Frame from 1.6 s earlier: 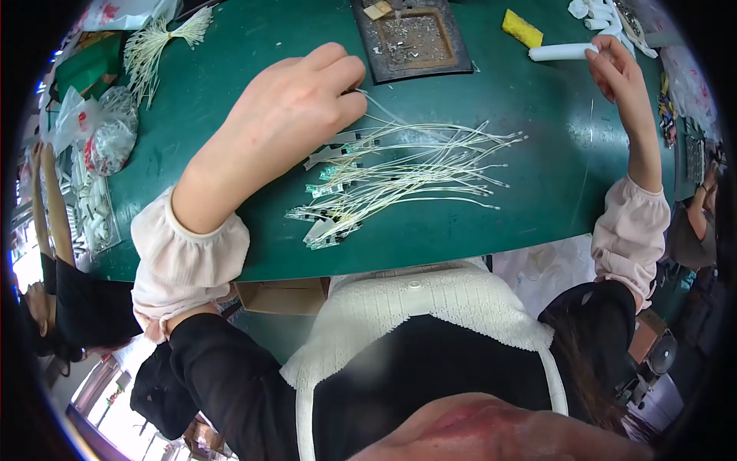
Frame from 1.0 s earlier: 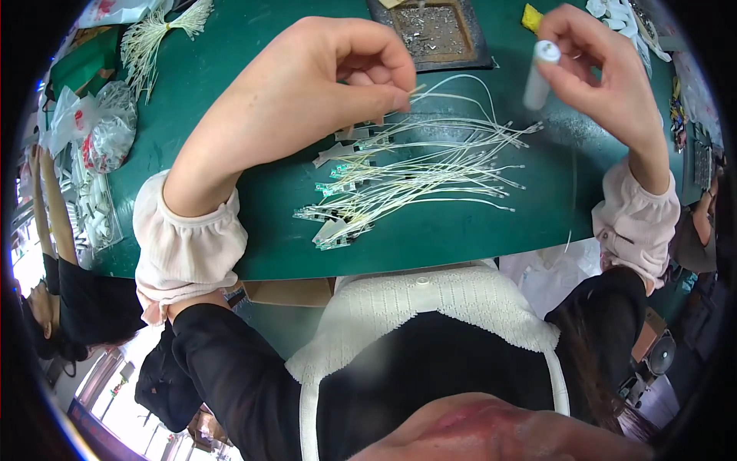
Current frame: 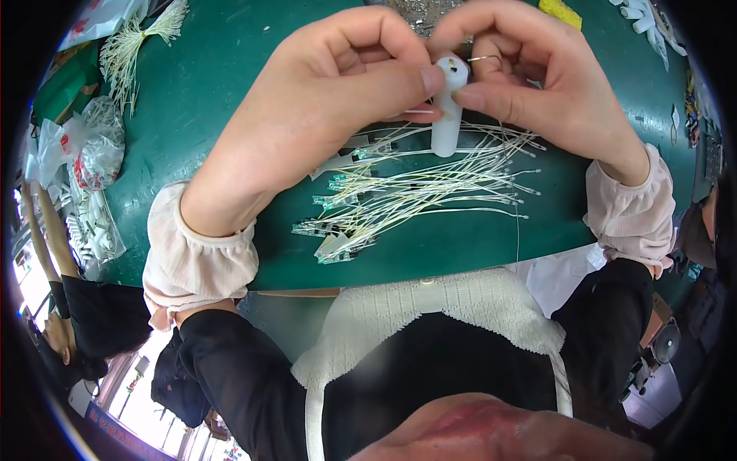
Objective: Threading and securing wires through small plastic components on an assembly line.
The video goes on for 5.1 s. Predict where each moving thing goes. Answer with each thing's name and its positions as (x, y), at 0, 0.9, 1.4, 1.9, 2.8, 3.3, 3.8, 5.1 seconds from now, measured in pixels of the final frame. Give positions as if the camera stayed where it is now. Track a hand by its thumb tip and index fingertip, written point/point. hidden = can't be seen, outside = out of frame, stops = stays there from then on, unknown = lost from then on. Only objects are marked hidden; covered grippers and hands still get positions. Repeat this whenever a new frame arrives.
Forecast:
white plastic cylinder: (448, 108) (426, 64) (418, 65) (431, 76) (434, 82) (449, 91) (444, 86) (439, 54)
small circuit board with white wires: (412, 112) (367, 56) (358, 57) (380, 67) (404, 74) (418, 79) hidden hidden
thin solder wire: (514, 167) (492, 126) (490, 127) (488, 130) (502, 134) (509, 142) (506, 138) (502, 124)
left hand: (407, 67)/(406, 73) (350, 26)/(363, 29) (347, 18)/(357, 22) (396, 16)/(395, 24) (368, 85)/(382, 64) (401, 62)/(398, 42) (402, 43)/(401, 44) outside
right hand: (463, 94)/(462, 66) (456, 4)/outside (453, 3)/outside (460, 71)/(452, 17) (432, 58)/(425, 24) (459, 77)/(428, 38) (456, 71)/(425, 33) (458, 6)/outside

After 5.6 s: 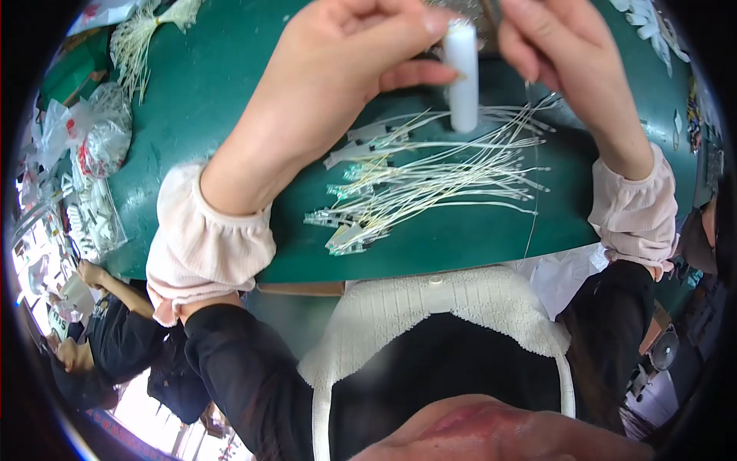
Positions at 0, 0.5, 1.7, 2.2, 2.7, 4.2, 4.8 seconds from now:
white plastic cylinder: (463, 76) (186, 315) hidden hidden hidden hidden hidden
white plastic cylinder: hidden hidden (613, 34) (504, 80) (475, 116) (470, 63) (473, 66)
small circuit board with white wires: hidden hidden (427, 118) (428, 125) (426, 126) (411, 53) (411, 54)
thin solder wire: (534, 133) (602, 161) (630, 138) (537, 162) (518, 171) (527, 129) (524, 128)
left hand: (414, 19)/(419, 29) (112, 336)/(107, 310) (410, 103)/(405, 102) (417, 116)/(415, 105) (432, 124)/(440, 122) (432, 6)/(434, 11) (437, 4)/(439, 9)
right hand: outside/(502, 4) (610, 4)/outside (624, 47)/(627, 36) (508, 90)/(509, 55) (480, 125)/(481, 84) (500, 26)/(509, 22) (493, 28)/(500, 17)

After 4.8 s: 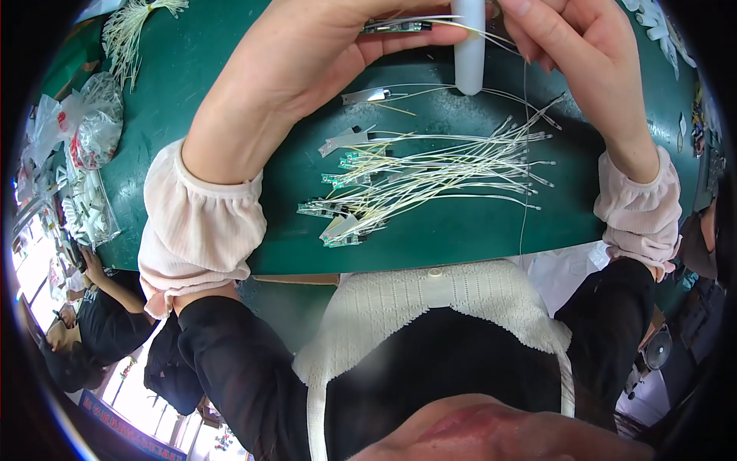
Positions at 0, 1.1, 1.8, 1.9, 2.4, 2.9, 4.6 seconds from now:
white plastic cylinder: (469, 39) (466, 68) (471, 68) (472, 69) (470, 65) (471, 51) (203, 302)
small circuit board with white wires: (398, 27) (443, 60) (416, 75) (418, 70) (411, 69) (413, 45) (202, 327)
thin solder wire: (526, 109) (528, 125) (532, 127) (533, 128) (527, 123) (534, 114) (609, 156)
left hand: outside (415, 34)/(439, 20) (430, 41)/(429, 28) (445, 28)/(451, 19) (431, 18)/(433, 13) (419, 22)/(430, 21) (170, 342)/(159, 320)
right hand: outside (473, 62)/(472, 17) (488, 60)/(461, 15) (491, 62)/(459, 16) (483, 48)/(460, 6) (481, 17)/(494, 5) (629, 10)/outside

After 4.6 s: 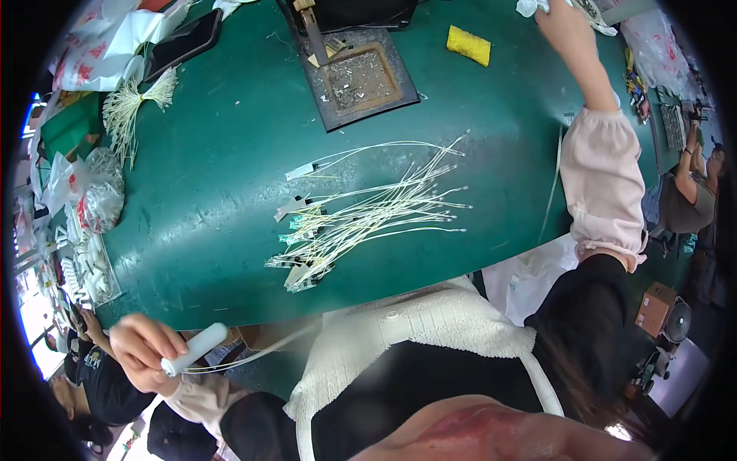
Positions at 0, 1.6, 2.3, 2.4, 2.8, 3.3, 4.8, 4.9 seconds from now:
white plastic cylinder: hidden hidden hidden hidden hidden (576, 58) (461, 193) (460, 197)
small circuit board with white wires: (304, 171) (340, 183) hidden hidden hidden hidden (308, 186) (308, 186)
thin solder wire: (557, 161) (560, 152) (585, 159) (601, 160) (611, 141) (589, 167) (498, 208) (497, 211)
clear plastic bag of white cylinders: hidden outside (577, 51) (589, 30) (585, 30) (564, 16) hidden hidden
left hand: (166, 378)/(157, 361) (354, 174)/(356, 162) (349, 198)/(353, 191) (350, 196)/(352, 189) (349, 185)/(348, 180) (338, 178)/(337, 168) (187, 47)/(188, 43) (191, 59)/(192, 55)
right hand: (535, 11)/outside (600, 4)/(597, 2) (596, 30)/(597, 33) (625, 25)/(628, 29) (620, 20)/(627, 24) (578, 37)/(578, 27) (465, 173)/(474, 141) (461, 172)/(471, 141)

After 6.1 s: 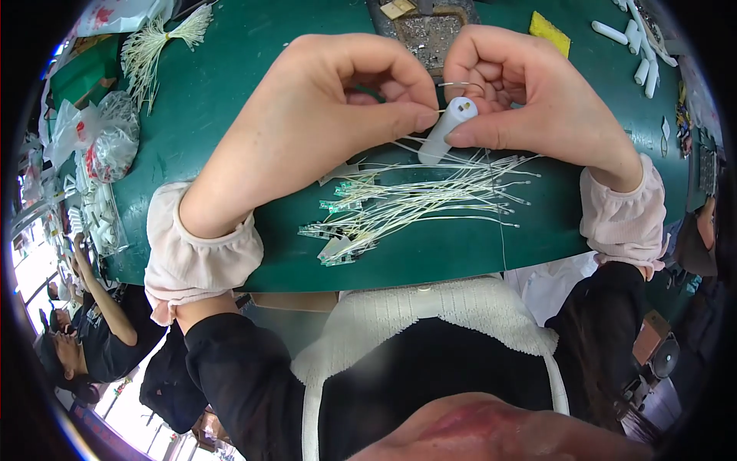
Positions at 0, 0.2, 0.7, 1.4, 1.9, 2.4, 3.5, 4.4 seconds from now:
white plastic cylinder: (446, 131) (443, 131) (440, 132) (438, 89) (441, 82) (444, 88) (436, 89) (431, 102)
small circuit board with white wires: (403, 141) (397, 136) (392, 139) (387, 92) (386, 85) (387, 89) (410, 95) (384, 102)
thin solder wire: (496, 179) (495, 169) (496, 169) (504, 145) (502, 140) (501, 135) (499, 136) (500, 148)
left hand: (417, 121)/(418, 106) (427, 121)/(427, 104) (429, 108)/(420, 107) (399, 44)/(402, 44) (399, 29)/(403, 29) (407, 41)/(411, 38) (389, 70)/(390, 49) (405, 67)/(409, 68)
right hand: (456, 142)/(460, 97) (459, 137)/(453, 94) (454, 126)/(437, 83) (466, 54)/(472, 50) (463, 35)/(467, 33) (467, 27)/(466, 16) (442, 69)/(431, 41) (457, 90)/(430, 46)

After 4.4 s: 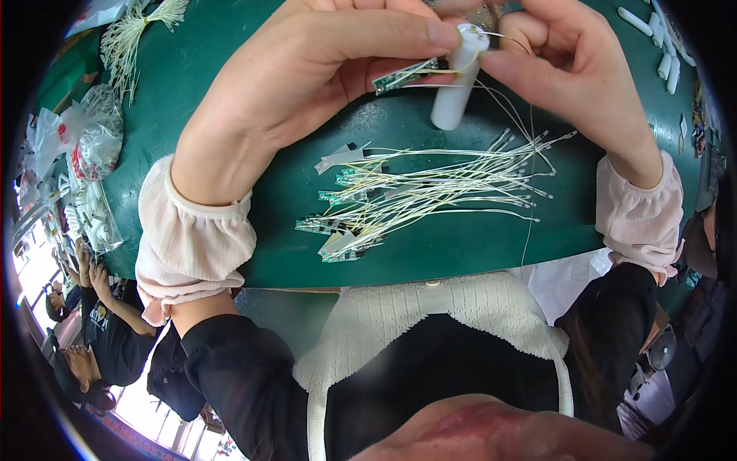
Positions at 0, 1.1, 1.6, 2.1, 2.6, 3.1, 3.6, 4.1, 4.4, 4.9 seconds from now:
white plastic cylinder: (458, 78) (457, 64) (452, 65) (460, 53) (466, 52) (446, 71) (167, 312) hidden hidden hidden
white plastic cylinder: hidden hidden hidden hidden hidden hidden hidden outside outside (466, 121)
small circuit board with white wires: (405, 76) (409, 68) (403, 62) (407, 43) (410, 40) (374, 71) (158, 338) hidden hidden hidden
small circuit board with white wires: (342, 157) (342, 157) (342, 157) (342, 157) (342, 157) (342, 157) (342, 157) (342, 157) (345, 144) (384, 170)
thin solder wire: (533, 138) (545, 145) (551, 134) (551, 125) (551, 124) (538, 130) (605, 132) (615, 182) (613, 188) (508, 171)
left hand: (430, 35)/(435, 38) (424, 15)/(426, 20) (416, 10)/(415, 14) outside outside (393, 13)/(395, 23) (136, 353)/(129, 329) (224, 246)/(217, 226) (342, 140)/(344, 130) (386, 149)/(388, 142)
right hand: (489, 68)/(456, 14) (504, 50)/(506, 29) (514, 22)/(522, 11) (508, 2)/(517, 2) (542, 9)/outside (483, 24)/(491, 32) (598, 23)/(598, 9) (614, 5)/(626, 5) outside (485, 114)/(488, 72)

